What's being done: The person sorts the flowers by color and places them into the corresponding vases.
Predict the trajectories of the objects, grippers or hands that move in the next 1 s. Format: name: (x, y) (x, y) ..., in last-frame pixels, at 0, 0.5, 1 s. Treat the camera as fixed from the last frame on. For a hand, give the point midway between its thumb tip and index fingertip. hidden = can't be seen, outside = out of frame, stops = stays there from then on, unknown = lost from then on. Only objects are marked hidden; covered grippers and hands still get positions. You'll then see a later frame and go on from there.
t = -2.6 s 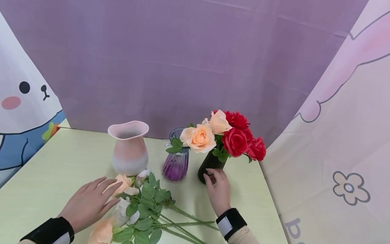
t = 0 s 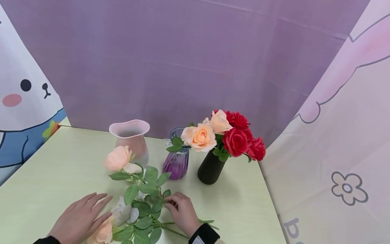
peach rose with bud: (125, 165) (127, 157) (137, 156)
left hand: (112, 204) (114, 201) (119, 194)
right hand: (167, 199) (170, 191) (176, 177)

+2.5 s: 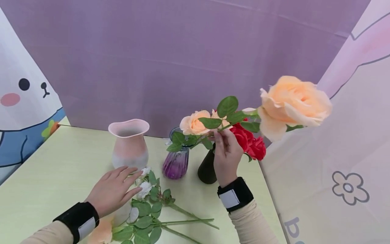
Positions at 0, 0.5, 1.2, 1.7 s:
peach rose with bud: (277, 112) (291, 110) (248, 133) (225, 140)
right hand: (212, 134) (217, 134) (201, 140) (190, 145)

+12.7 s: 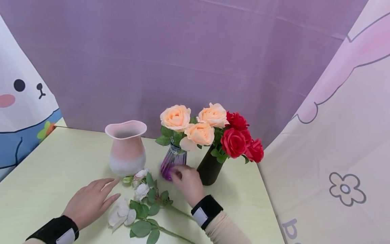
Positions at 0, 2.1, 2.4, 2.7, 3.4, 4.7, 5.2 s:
large white rose: (123, 215) (121, 217) (116, 208) (116, 197) (123, 174) (156, 132) (178, 113)
left hand: (119, 185) (107, 199) (106, 198) (104, 197) (107, 191) unknown
right hand: (172, 169) (153, 218) (149, 210) (148, 201) (151, 185) (160, 150) (168, 131)

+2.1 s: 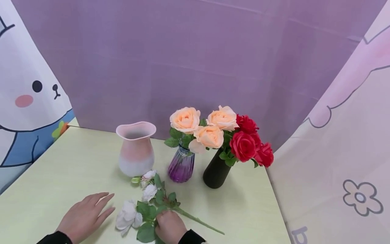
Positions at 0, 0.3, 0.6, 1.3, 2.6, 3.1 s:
large white rose: (130, 217) (125, 207) (125, 197) (133, 174) (166, 134) (189, 116)
left hand: (117, 199) (116, 198) (114, 197) (117, 191) unknown
right hand: (160, 220) (157, 211) (156, 202) (159, 186) (169, 151) (178, 133)

